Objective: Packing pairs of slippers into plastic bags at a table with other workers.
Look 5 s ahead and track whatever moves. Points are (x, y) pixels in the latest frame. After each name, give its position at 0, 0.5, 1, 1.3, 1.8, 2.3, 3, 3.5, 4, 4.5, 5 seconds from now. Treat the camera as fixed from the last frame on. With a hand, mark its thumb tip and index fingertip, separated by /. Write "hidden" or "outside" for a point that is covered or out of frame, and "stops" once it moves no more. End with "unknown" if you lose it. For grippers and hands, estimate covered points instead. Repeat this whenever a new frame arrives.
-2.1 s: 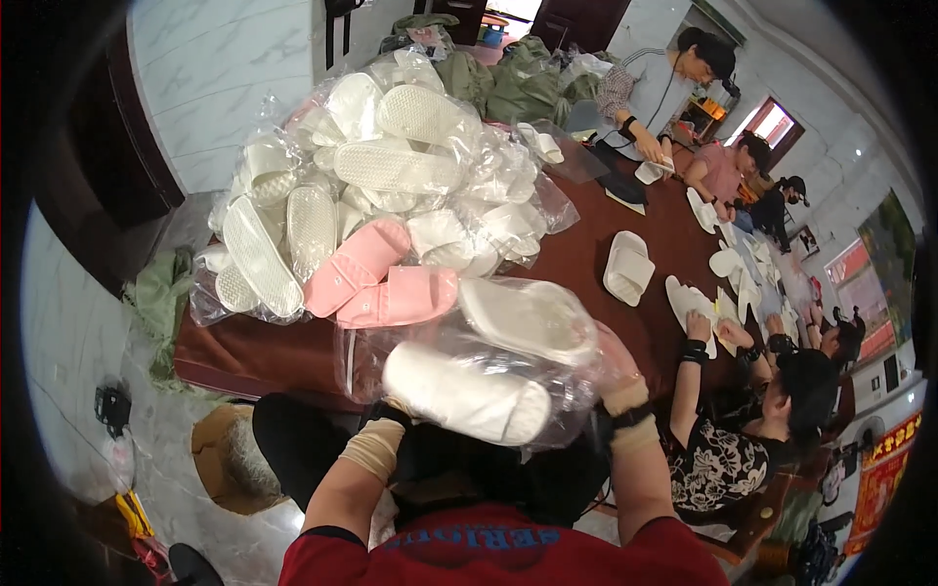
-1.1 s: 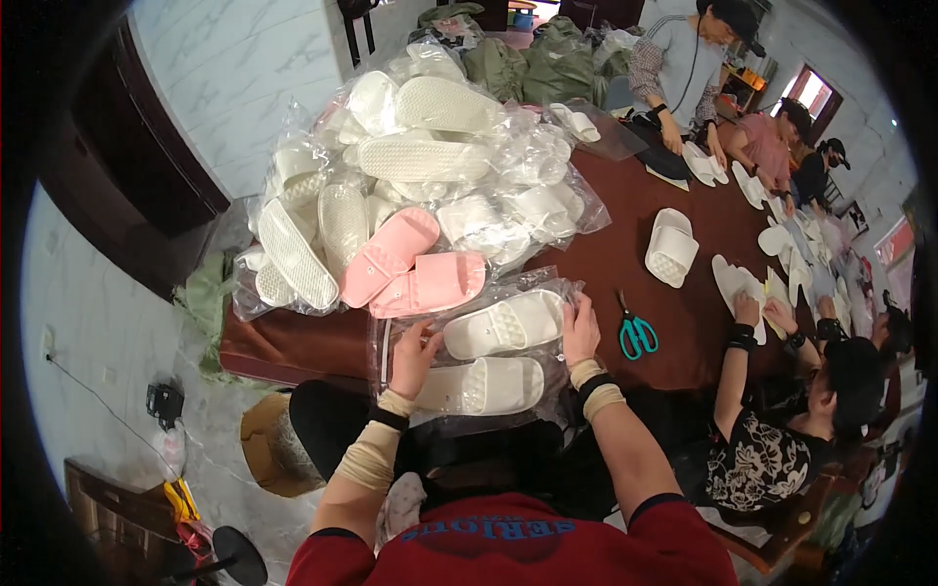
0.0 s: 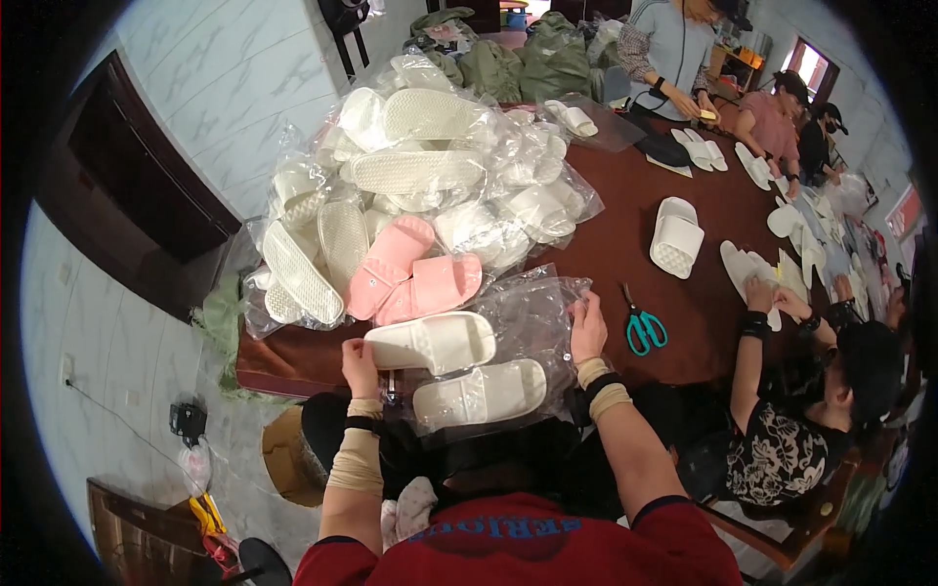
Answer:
pair of white slippers: (451, 366) (355, 268) (635, 95) (635, 206) stops
pair of pink slippers: (410, 275) (410, 275) (410, 275) (410, 275) (410, 275) (410, 275) (410, 275) (405, 275) (511, 225) (530, 334) (615, 240)
clear plastic bag: (498, 352) (494, 347) (490, 345) (487, 344) (485, 355) (474, 358) (473, 346) stops
clear plastic bag: (410, 275) (410, 275) (410, 275) (410, 275) (410, 275) (410, 275) (410, 275) (404, 276) (512, 247) (642, 289) (600, 318)
left hand: (369, 341)/(365, 340) (271, 174)/(287, 172) (588, 67)/(588, 64) (432, 261)/(436, 255) (435, 338)/(440, 330) (431, 328)/(436, 318) (492, 369)/(490, 337) (495, 366)/(489, 337) (495, 361)/(488, 329) (488, 348)/(479, 318) (480, 351)/(473, 319)
right hand: (579, 303)/(585, 294) (572, 306)/(578, 297) (564, 308)/(571, 298) (570, 304)/(577, 293) (549, 305)/(560, 293) (535, 354)/(539, 324) (551, 344)/(554, 322) (419, 276)/(416, 244) (540, 119)/(524, 112) (553, 335)/(549, 300) (645, 232)/(636, 203)

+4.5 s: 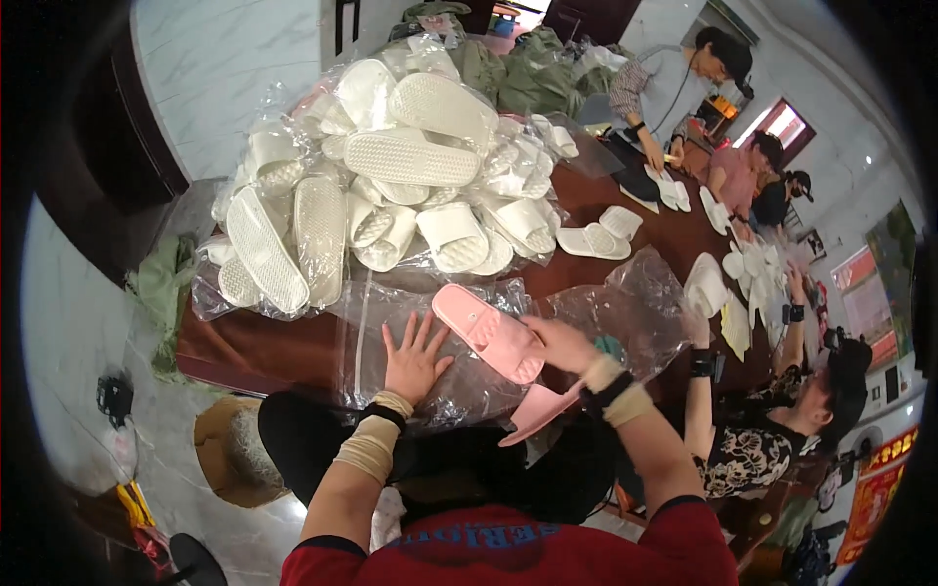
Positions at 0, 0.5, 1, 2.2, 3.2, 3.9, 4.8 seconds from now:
pair of pink slippers: (501, 349) (605, 268) (661, 268) stops
pair of white slippers: (520, 224) (520, 224) (520, 224) (520, 224) (520, 224) (520, 224) (543, 210)
clear plastic bag: (616, 315) (581, 340) (601, 323) (466, 343) (439, 347) (448, 348) (448, 348)
clear plastic bag: (520, 224) (520, 224) (520, 224) (520, 224) (520, 224) (520, 224) (546, 213)
left hand: (452, 359)/(446, 326) (444, 361)/(440, 327) (446, 361)/(441, 324) (446, 363)/(438, 324) (420, 369)/(425, 340) (416, 360)/(409, 324) (424, 358)/(416, 323)
right hand: (526, 351)/(523, 316) (636, 265)/(627, 236) (619, 331)/(623, 307) (414, 374)/(411, 341) (488, 364)/(504, 334) (521, 277)/(520, 277) (586, 218)/(585, 221)

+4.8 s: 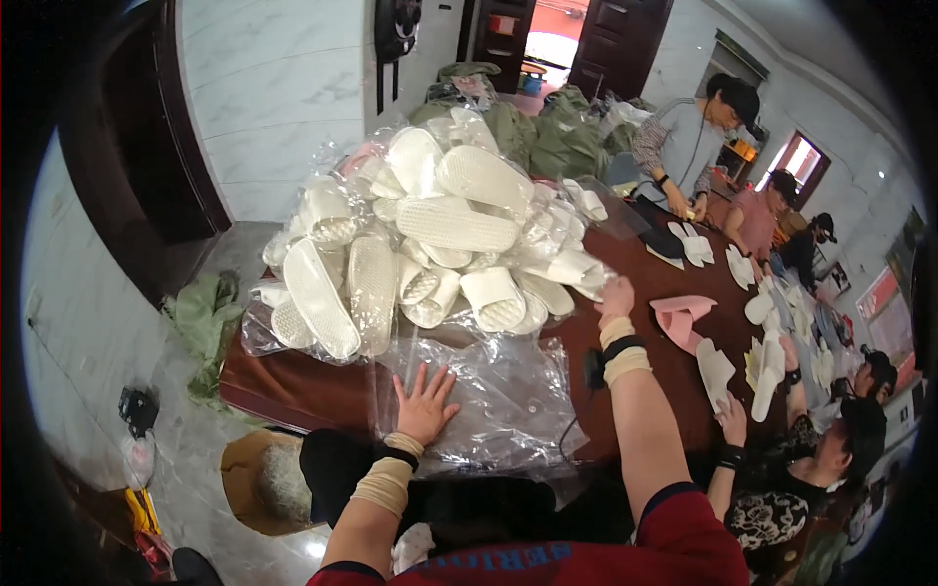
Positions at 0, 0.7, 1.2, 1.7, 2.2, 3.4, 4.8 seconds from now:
pair of white slippers: (572, 271) (475, 387) (473, 391) (466, 392) (466, 392) (472, 395) (456, 396)
clear plastic bag: (575, 274) (473, 391) (474, 394) (461, 394) (458, 399) (468, 401) (472, 411)
left hand: (460, 407)/(454, 375) (450, 404)/(443, 376) (441, 412)/(441, 387) (394, 384)/(395, 372) (357, 367)/(353, 366) (437, 428)/(459, 397) (441, 405)/(455, 390)
right hand: (611, 277)/(610, 280) (556, 411)/(555, 412) (522, 400)/(537, 371) (519, 405)/(532, 375) unknown

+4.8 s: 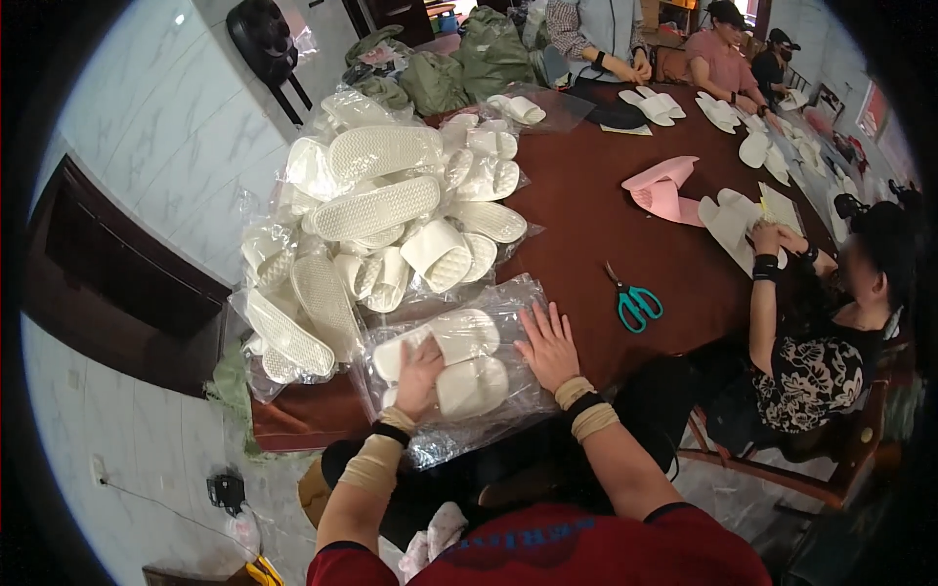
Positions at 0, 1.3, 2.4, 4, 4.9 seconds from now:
pair of white slippers: (447, 363) (474, 358) (464, 366) stops
teal-handled scissors: (635, 302) (635, 302) (609, 322) (572, 313) (588, 313)
left hand: (438, 376)/(447, 356) (444, 389)/(440, 380) (445, 357)/(448, 356) (379, 365)/(379, 361) (309, 506)/(313, 505)
right hand: (516, 344)/(524, 310) (562, 320)/(558, 302) (606, 335)/(609, 301) (573, 323)/(574, 290) (590, 333)/(579, 304)

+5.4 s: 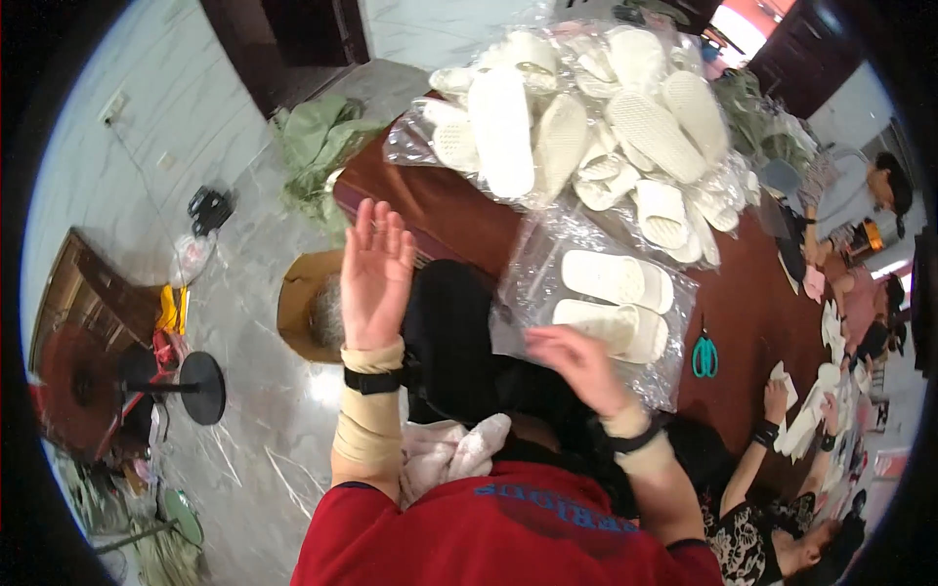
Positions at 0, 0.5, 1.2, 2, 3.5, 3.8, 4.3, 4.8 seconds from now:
pair of white slippers: (614, 305) (614, 305) (621, 311) (619, 282) hidden (799, 382) stops
pair of white slippers: hidden hidden hidden hidden (683, 275) (596, 311) stops
clear plastic bag: hidden hidden hidden hidden (685, 269) (613, 308) (613, 308) (627, 314)
left hand: (346, 231)/(367, 201) (571, 272)/(579, 264) (568, 290)/(579, 268) (566, 297)/(575, 270) (557, 307)/(556, 280) (559, 310)/(560, 284) (560, 294)/(569, 268) (512, 249)/(517, 240)
right hand: (542, 354)/(533, 333) (518, 374)/(521, 370) (638, 356)/(632, 345) (617, 271)/(624, 273) (768, 228)/(758, 224) (717, 310)/(717, 288) (652, 332)/(654, 310) (653, 331)/(654, 309)

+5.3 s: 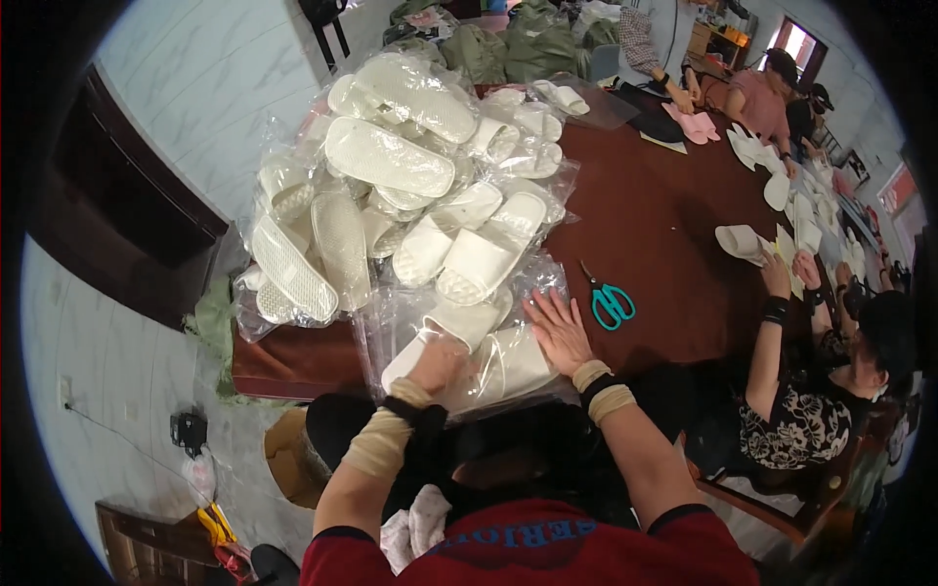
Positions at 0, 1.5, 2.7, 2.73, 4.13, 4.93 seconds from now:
pair of white slippers: (469, 349) (542, 300) (553, 326) stops
bagged pair of white slippers: (469, 240) (469, 240) (469, 240) (469, 240) (472, 226) (505, 312)
left hand: (465, 370)/(467, 354) (457, 344)/(451, 311) (455, 345)/(452, 318) stops
right hand: (534, 328)/(527, 302) (538, 331)/(529, 312) (572, 465)/(542, 442) (570, 451)/(544, 432) (510, 234)/(517, 223) (558, 241)/(559, 219)

